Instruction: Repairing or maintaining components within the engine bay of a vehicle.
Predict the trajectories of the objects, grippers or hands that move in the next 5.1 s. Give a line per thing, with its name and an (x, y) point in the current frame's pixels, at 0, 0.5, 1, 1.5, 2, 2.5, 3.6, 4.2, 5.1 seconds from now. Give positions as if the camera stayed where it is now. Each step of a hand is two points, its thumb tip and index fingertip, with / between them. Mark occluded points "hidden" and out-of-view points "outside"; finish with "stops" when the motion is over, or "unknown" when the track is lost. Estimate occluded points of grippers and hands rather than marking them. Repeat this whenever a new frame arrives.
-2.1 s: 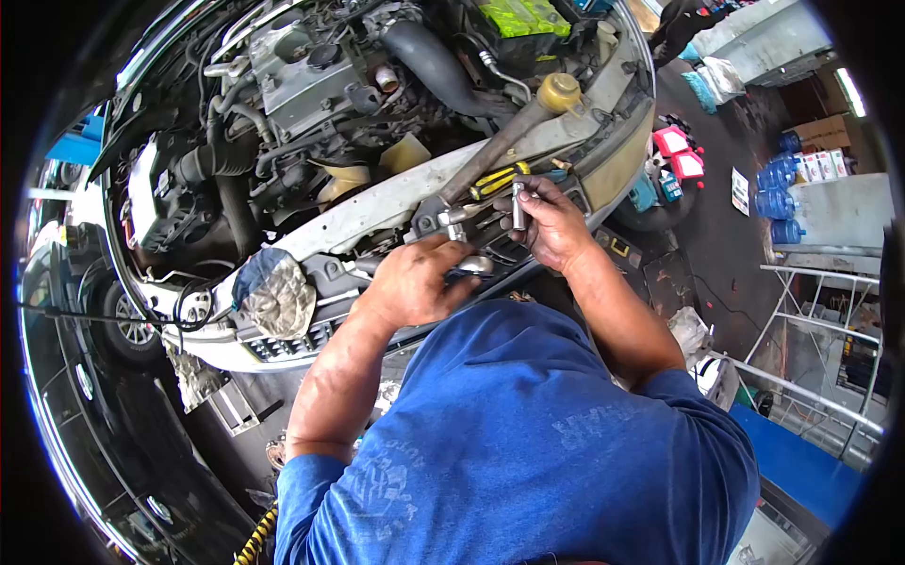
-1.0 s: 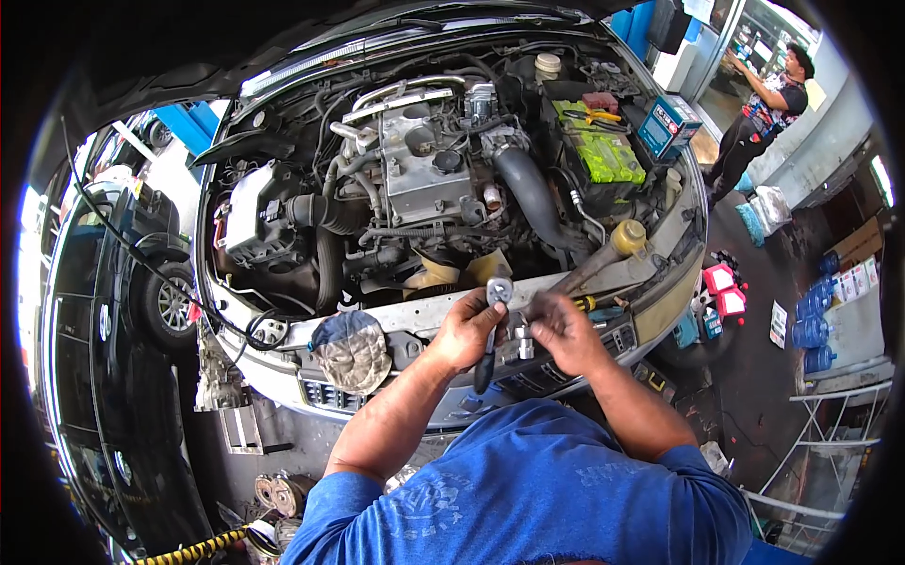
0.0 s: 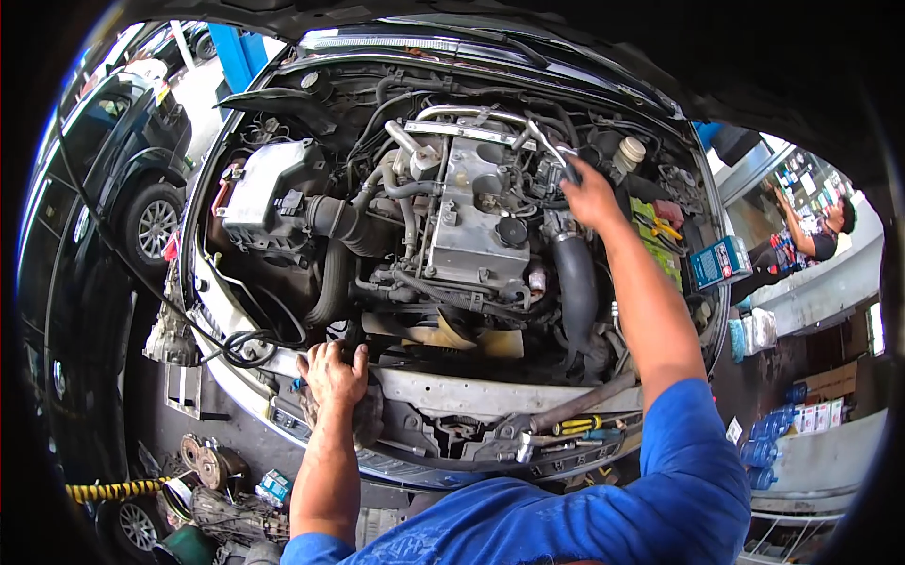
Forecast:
chrome ratchet wrench with dark grip: (556, 154) (545, 128) (533, 128) (499, 105) (507, 112) (481, 123) (501, 117) (501, 102) (493, 101)
deep chrome socket: (520, 138) (507, 127) (504, 129) (460, 110) (470, 120) (457, 124) (465, 121) hidden hidden
left hand: (363, 348)/(340, 343) (357, 354)/(340, 347) (358, 354)/(340, 346) (358, 356)/(341, 347) (359, 356)/(342, 347) (361, 357)/(341, 347) (374, 318)/(349, 299) (460, 92)/(462, 97) (460, 95)/(460, 94)
right hand: (565, 183)/(569, 157) (565, 149)/(556, 123) (559, 151)/(549, 124) (527, 119)/(522, 99) (533, 122)/(522, 107) (503, 146)/(506, 134) (525, 133)/(524, 117) (515, 105)/(506, 89) (510, 108)/(518, 95)

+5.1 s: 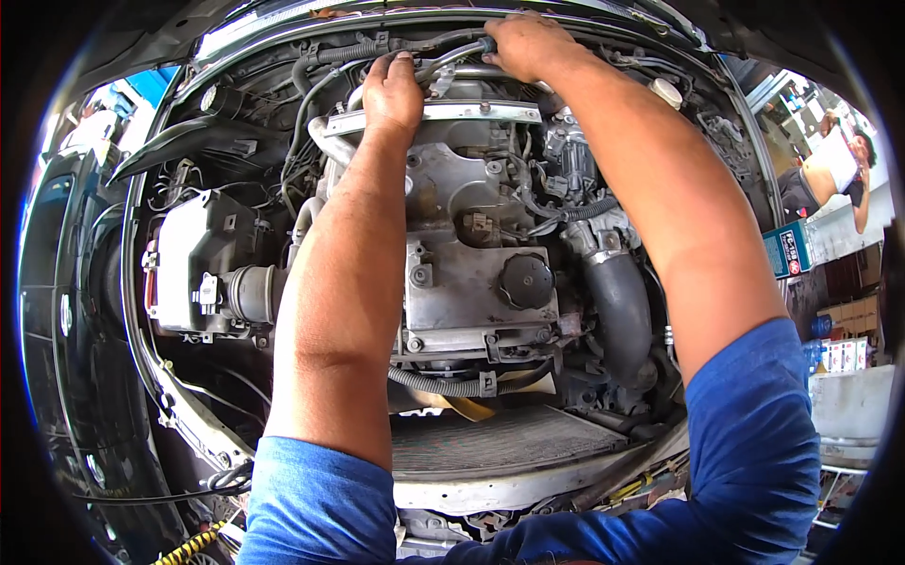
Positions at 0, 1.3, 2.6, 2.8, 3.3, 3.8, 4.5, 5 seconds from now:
chrome ratchet wrench with dark grip: (461, 52) (471, 61) (534, 94) (535, 62) (541, 73) (535, 58) (539, 62) (541, 68)
left hand: (405, 55)/(406, 52) (405, 55)/(413, 61) (478, 55)/(494, 55) (480, 56)/(492, 49) (473, 48)/(471, 36) (484, 53)/(465, 36) (482, 49)/(479, 43) (481, 49)/(482, 47)
right hand: (490, 58)/(497, 36) (513, 60)/(509, 54) (573, 137)/(577, 115) (590, 78)/(579, 56) (587, 96)/(587, 87) (559, 67)/(568, 47) (578, 72)/(574, 61) (584, 76)/(581, 68)

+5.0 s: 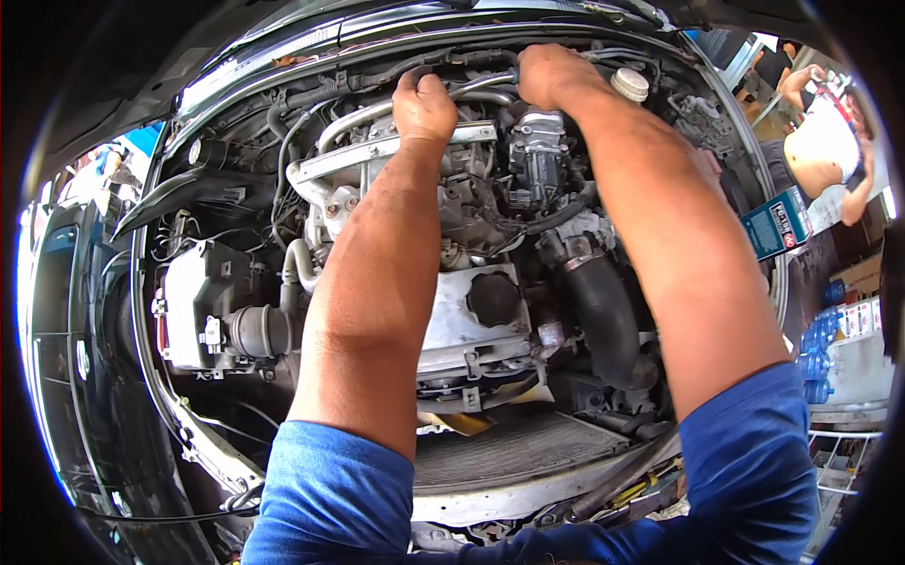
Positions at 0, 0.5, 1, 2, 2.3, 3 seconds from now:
chrome ratchet wrench with dark grip: (489, 82) (462, 85) (426, 74) (409, 94) (413, 91) (399, 96)
left hand: (425, 75)/(428, 72) (395, 88)/(390, 84) (366, 72)/(382, 61) (346, 95)/(369, 93) (354, 101)/(370, 93) (348, 101)/(351, 101)
right hand: (534, 82)/(531, 73) (511, 83)/(505, 75) (468, 78)/(481, 59) (467, 90)/(469, 86) (481, 94)/(471, 82) (461, 103)/(464, 94)

